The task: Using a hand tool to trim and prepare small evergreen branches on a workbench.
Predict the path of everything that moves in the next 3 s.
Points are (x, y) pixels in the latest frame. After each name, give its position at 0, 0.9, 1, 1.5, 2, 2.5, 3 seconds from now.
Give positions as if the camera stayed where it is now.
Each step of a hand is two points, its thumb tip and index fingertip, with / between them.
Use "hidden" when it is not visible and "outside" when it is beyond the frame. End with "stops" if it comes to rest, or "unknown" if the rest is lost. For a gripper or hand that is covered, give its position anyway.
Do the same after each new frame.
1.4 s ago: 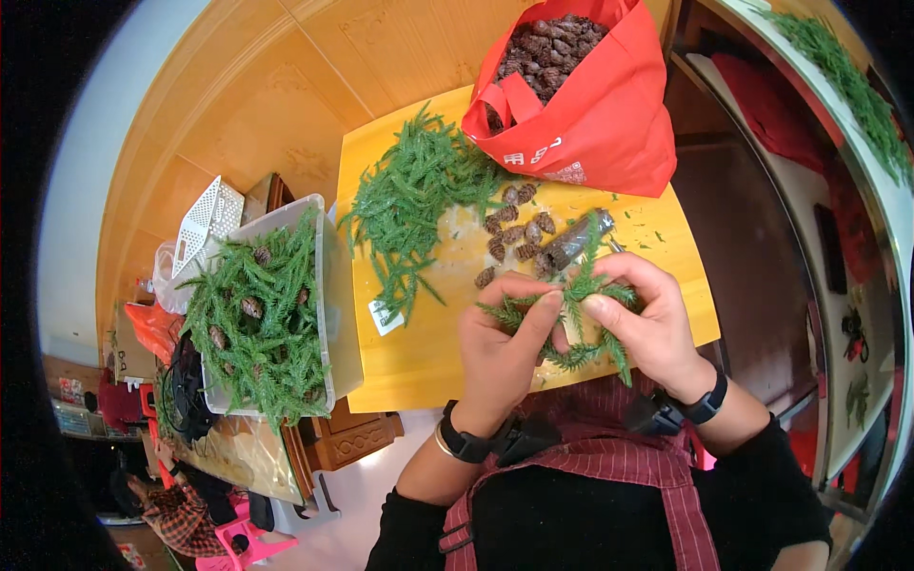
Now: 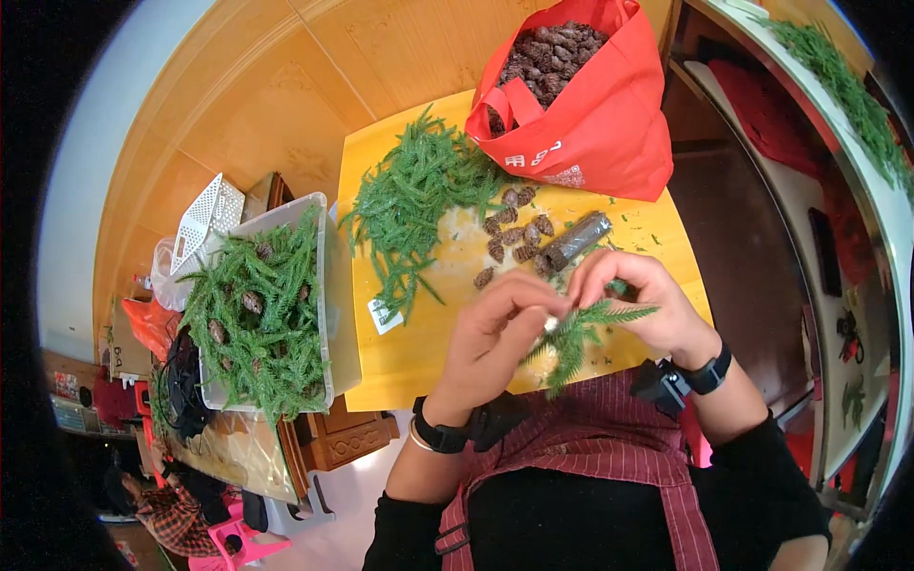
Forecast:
small evergreen sprig: (578, 328) (546, 281) (540, 279) (533, 277) (531, 281) (538, 303) (538, 312)
yellow and black needle-nose pliers: (617, 284) (638, 287) (638, 288) (620, 328) (609, 325) (591, 306) (581, 306)
left hand: (546, 335)/(560, 298) (536, 302)/(528, 276) (533, 301)/(523, 277) (528, 296)/(518, 281) (526, 297)/(518, 286) (540, 300)/(534, 294) (538, 304)/(530, 309)
right hand: (589, 315)/(589, 301) (649, 328)/(650, 286) (654, 320)/(656, 286) (643, 380)/(634, 373) (628, 372)/(615, 360) (621, 359)/(602, 350) (604, 355)/(595, 345)

